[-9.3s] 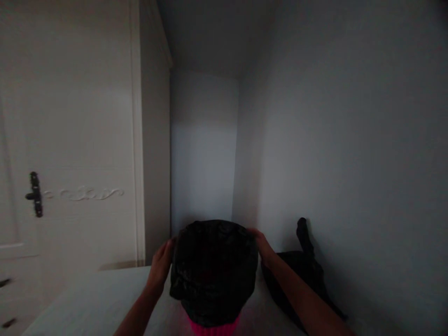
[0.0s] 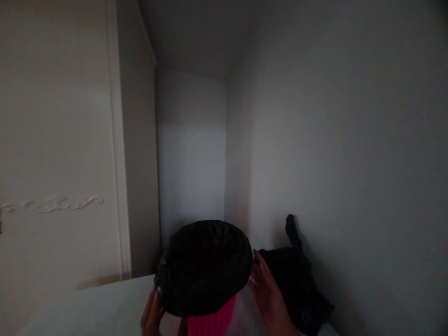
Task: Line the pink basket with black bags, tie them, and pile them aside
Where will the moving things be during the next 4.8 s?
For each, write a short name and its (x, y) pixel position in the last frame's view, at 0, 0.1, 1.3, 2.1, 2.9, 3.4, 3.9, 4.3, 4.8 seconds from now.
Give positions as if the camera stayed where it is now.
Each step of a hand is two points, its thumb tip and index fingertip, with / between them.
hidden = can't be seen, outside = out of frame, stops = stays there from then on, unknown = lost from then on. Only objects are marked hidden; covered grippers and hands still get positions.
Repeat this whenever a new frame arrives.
open black plastic bag: (204, 267) (206, 265) (211, 250) (208, 244) (94, 258) (87, 290) (81, 315) (77, 319) (77, 319)
knotted black plastic bag: (294, 285) (294, 285) (294, 285) (294, 285) (294, 285) (294, 285) (294, 285) (296, 292) (290, 232)
pink plastic basket: (210, 317) (211, 316) (209, 299) (206, 291) stops
right hand: (261, 264)/(253, 252) (259, 267)/(255, 250) (246, 264)/(245, 248) (244, 211)/(242, 220) (177, 195)/(158, 165) (180, 228)/(167, 202) (291, 251)/(294, 241) (295, 264)/(295, 255) (286, 188)/(283, 176)

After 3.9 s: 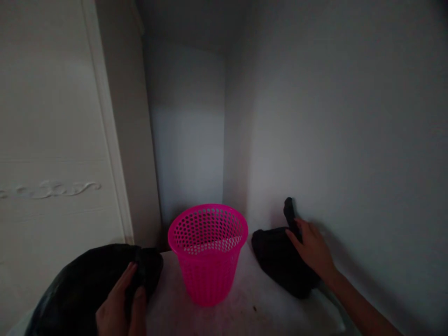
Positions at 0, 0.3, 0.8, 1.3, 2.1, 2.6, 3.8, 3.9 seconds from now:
open black plastic bag: (90, 289) (78, 298) stops
knotted black plastic bag: (284, 259) (298, 263) (305, 204) (222, 195) (212, 243) (212, 241) (208, 242) (208, 241)
left hand: (141, 289)/(136, 266) (174, 236)/(161, 227) (178, 239)/(170, 228) (173, 234)/(170, 220) (194, 218)/(200, 218) (206, 214)/(203, 213) (192, 214)/(194, 212) (194, 215)/(197, 210)
right hand: (288, 229)/(291, 221) (291, 241)/(291, 234) (288, 169)/(286, 156) (225, 157)/(216, 152) (214, 212)/(221, 219) (207, 204)/(215, 214) (213, 222)/(220, 226) (208, 223)/(214, 223)

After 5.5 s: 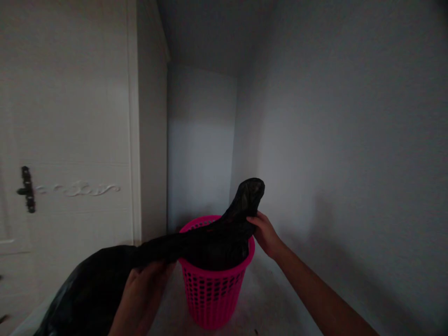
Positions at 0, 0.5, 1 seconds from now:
knotted black plastic bag: (216, 243) (214, 262) (212, 283)

